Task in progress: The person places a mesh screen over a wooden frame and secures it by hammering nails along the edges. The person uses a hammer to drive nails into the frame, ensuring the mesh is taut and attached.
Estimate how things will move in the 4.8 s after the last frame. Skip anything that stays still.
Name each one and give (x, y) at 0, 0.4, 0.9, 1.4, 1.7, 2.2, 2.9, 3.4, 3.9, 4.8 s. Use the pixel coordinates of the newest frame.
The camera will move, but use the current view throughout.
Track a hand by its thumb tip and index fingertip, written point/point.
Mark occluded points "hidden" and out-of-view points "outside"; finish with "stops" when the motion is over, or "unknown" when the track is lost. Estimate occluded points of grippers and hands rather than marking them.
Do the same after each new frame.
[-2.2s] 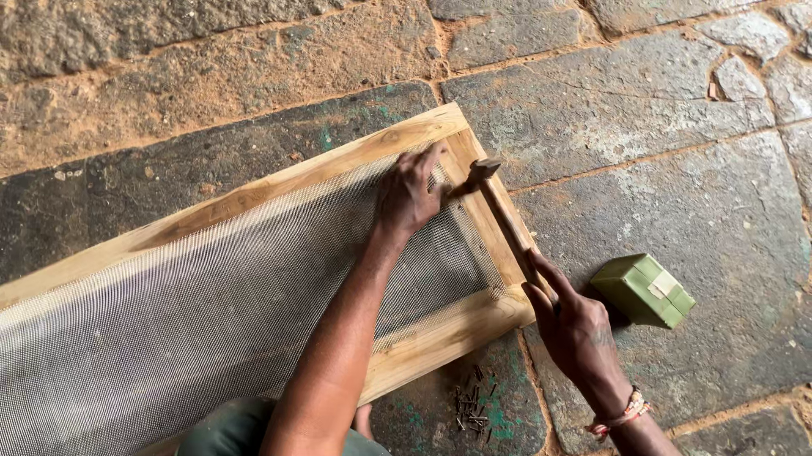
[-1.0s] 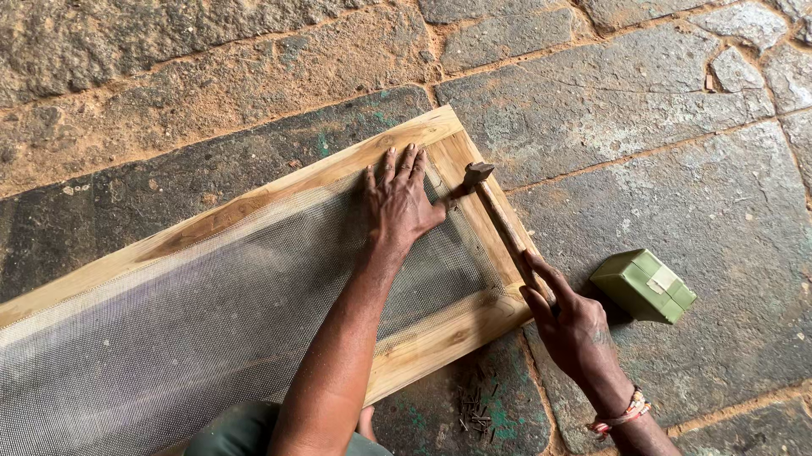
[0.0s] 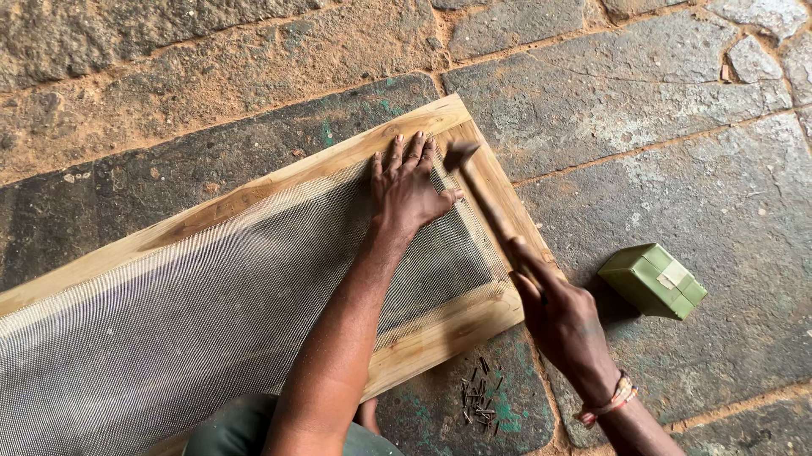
wooden-handled hammer: (497, 217) (503, 207) (499, 213) (503, 214) (509, 207) (512, 207) (550, 277) (557, 284) (550, 277) (544, 275)
left hand: (457, 195)/(426, 141) (459, 196)/(427, 140) (464, 199)/(432, 138) (463, 200)/(431, 136) (466, 203)/(429, 136) (468, 200)/(432, 130) (472, 354)/(460, 357) (443, 398)/(445, 396) (474, 364)/(468, 361) (425, 143)/(422, 143)
right hand: (519, 281)/(521, 242) (516, 272)/(521, 234) (526, 274)/(525, 236) (538, 266)/(533, 229) (537, 263)/(539, 226) (531, 262)/(534, 225) (577, 341)/(583, 304) (577, 346)/(583, 307) (574, 344)/(580, 303) (563, 342)/(568, 304)

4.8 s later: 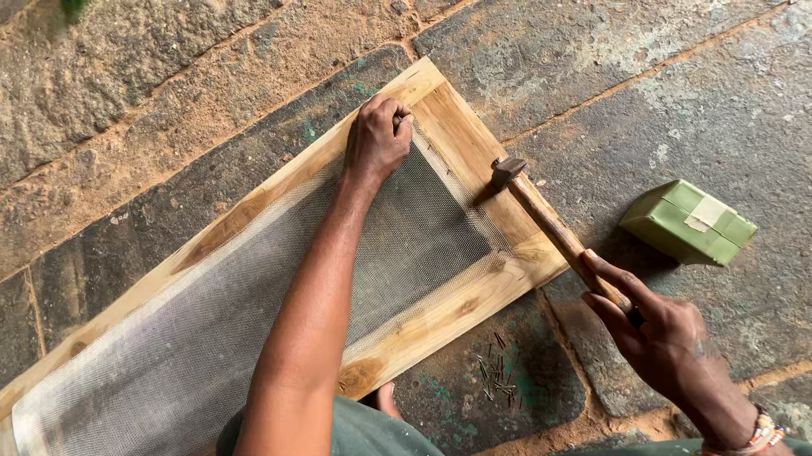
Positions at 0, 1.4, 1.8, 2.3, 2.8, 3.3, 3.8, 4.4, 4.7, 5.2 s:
wooden-handled hammer: (558, 232) (573, 246) (543, 215) stops
left hand: (407, 114)/(405, 114) (389, 109)/(385, 115) (336, 133)/(333, 140) (336, 145)/(334, 150) (345, 134)/(344, 140) (402, 99)/(394, 101) (404, 107)/(394, 107) (406, 103)/(398, 102) (402, 102)/(397, 103) (398, 104)/(400, 105)
right hand: (588, 302)/(590, 260) (601, 291)/(596, 257) (438, 158)/(439, 132) (413, 136)/(407, 119) (409, 137)/(404, 120) (413, 146)/(409, 119) (415, 142)/(411, 120) (407, 142)/(416, 98) (407, 143)/(418, 92) (413, 141)/(423, 92)

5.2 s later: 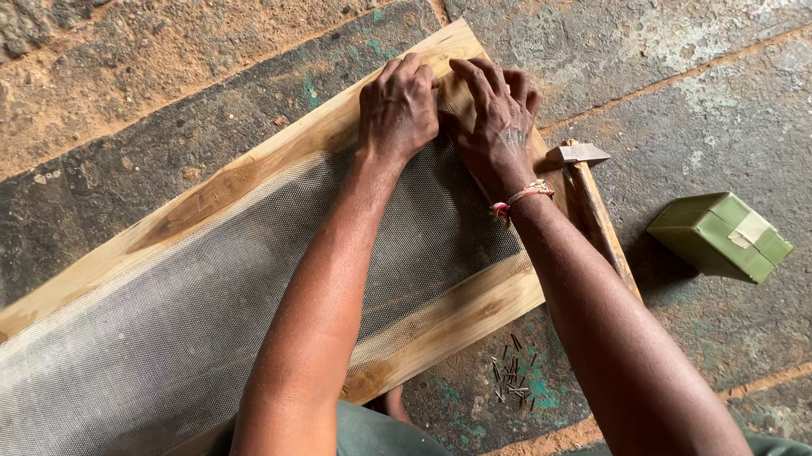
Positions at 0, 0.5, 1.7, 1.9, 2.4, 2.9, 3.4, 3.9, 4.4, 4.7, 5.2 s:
wooden-handled hammer: (601, 223) (601, 223) (596, 247) (595, 243) (554, 159) (513, 139) (520, 142) (512, 151) (498, 145) (499, 145) (488, 151)
small dark nail: hidden hidden (417, 93) (420, 93) (430, 89) stops
left hand: (428, 73)/(428, 74) (432, 73)/(428, 70) (411, 93)/(409, 97) (417, 94)/(413, 97) (425, 89)/(422, 93) (436, 86)/(424, 88) (431, 87)/(426, 86) (426, 103)/(428, 84) (426, 104)/(420, 78) (425, 103)/(414, 51) (435, 102)/(415, 41)
right hand: (437, 119)/(458, 62) (584, 246)/(624, 197) (580, 301)/(578, 287) (582, 303)/(579, 289) (557, 251)/(571, 186) (522, 215)/(525, 162) (528, 218)/(533, 160) (527, 230)/(528, 174) (517, 212)/(521, 158) (513, 211)/(521, 158) (506, 219)/(516, 168)

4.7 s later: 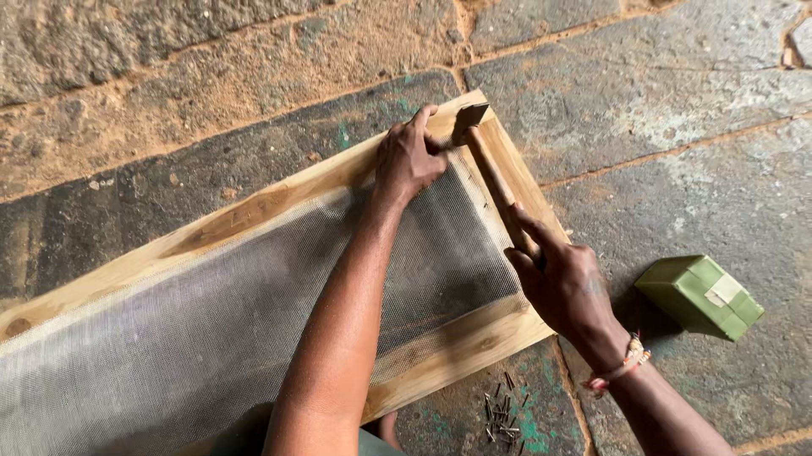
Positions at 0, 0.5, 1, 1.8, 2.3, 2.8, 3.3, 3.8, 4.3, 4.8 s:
wooden-handled hammer: (501, 194) (493, 197) (509, 183) (517, 174) (509, 187) (497, 196) (596, 259) (622, 331) (628, 335) (621, 328)
left hand: (439, 155)/(434, 112) (449, 155)/(436, 104) (442, 157)/(436, 106) (440, 155)/(436, 107) (446, 156)/(438, 107) (445, 155)/(439, 106) (446, 161)/(438, 110) (495, 385)/(473, 312) (474, 365)/(471, 315) (508, 397)/(518, 383)
right hand: (511, 254)/(520, 208) (505, 261)/(515, 216) (526, 255)/(524, 214) (534, 244)/(530, 205) (538, 248)/(529, 207) (522, 255)/(523, 214) (602, 332)/(619, 281) (615, 391)/(635, 355) (626, 395)/(645, 362) (618, 395)/(640, 371)

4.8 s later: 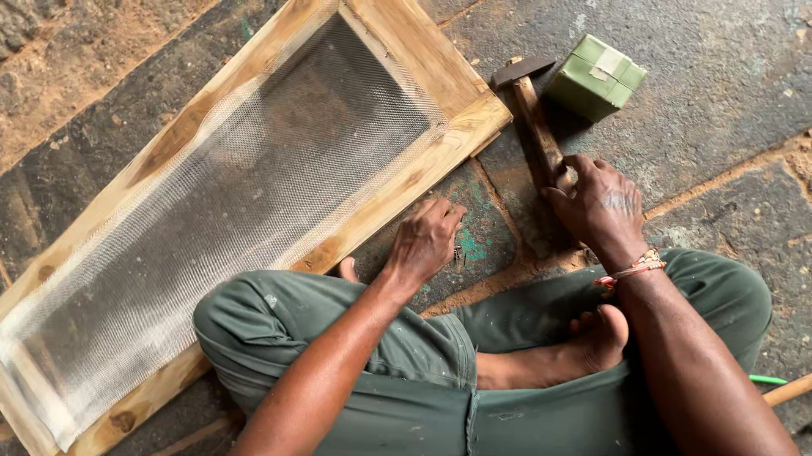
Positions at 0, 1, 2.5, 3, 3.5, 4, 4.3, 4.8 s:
wooden-handled hammer: (540, 132) (542, 132) (548, 133) (544, 114) (484, 155) (487, 159) (486, 161) (480, 161)
small dark nail: hidden (407, 141) (398, 141) stops
left hand: (454, 223)/(461, 210) (413, 150)/(416, 134) (414, 147)/(409, 141) (414, 145)/(411, 137) (414, 148)/(409, 134) stops
right hand: (545, 193)/(564, 167) (545, 192)/(567, 162) (552, 182)/(573, 160) (554, 174)/(570, 153) (522, 201)/(521, 165) (523, 205)/(519, 170) (523, 206)/(518, 171) (521, 208)/(515, 177)

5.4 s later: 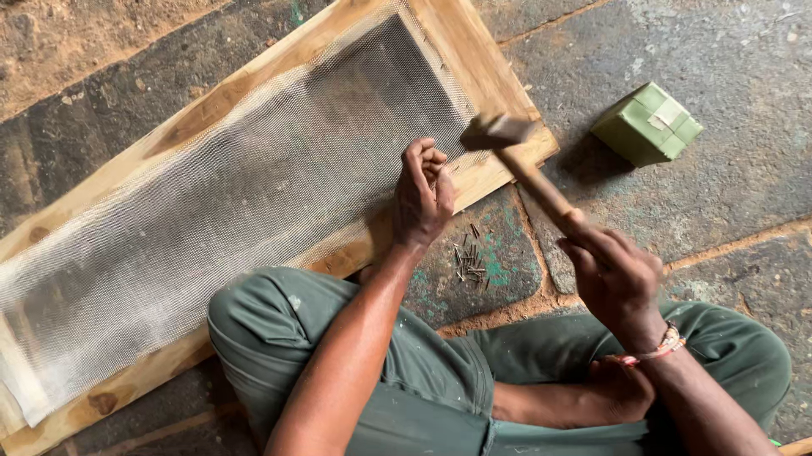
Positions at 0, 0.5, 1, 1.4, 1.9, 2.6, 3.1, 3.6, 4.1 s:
wooden-handled hammer: (538, 185) (540, 184) (586, 145) (521, 106) (467, 124) (505, 105) (486, 104) (474, 101) (483, 104)
wooden frame with mesh screen: (241, 195) (241, 195) (224, 190) (205, 164) (206, 168) (204, 172) (204, 174) (199, 173) (198, 171)
left hand: (438, 172)/(431, 141) (440, 169)/(433, 145) (453, 207)/(441, 154) (427, 140)/(395, 116) (428, 142)/(409, 132) (428, 143)/(408, 130) (430, 139)/(405, 122) (433, 138)/(407, 125) (431, 142)/(401, 117)
right hand: (563, 243)/(572, 218) (566, 240)/(569, 215) (598, 223)/(626, 183) (540, 195)/(560, 156) (498, 183)/(497, 151) (509, 171)/(520, 134) (506, 166)/(507, 133) (495, 167)/(491, 134) (509, 169)/(507, 142)

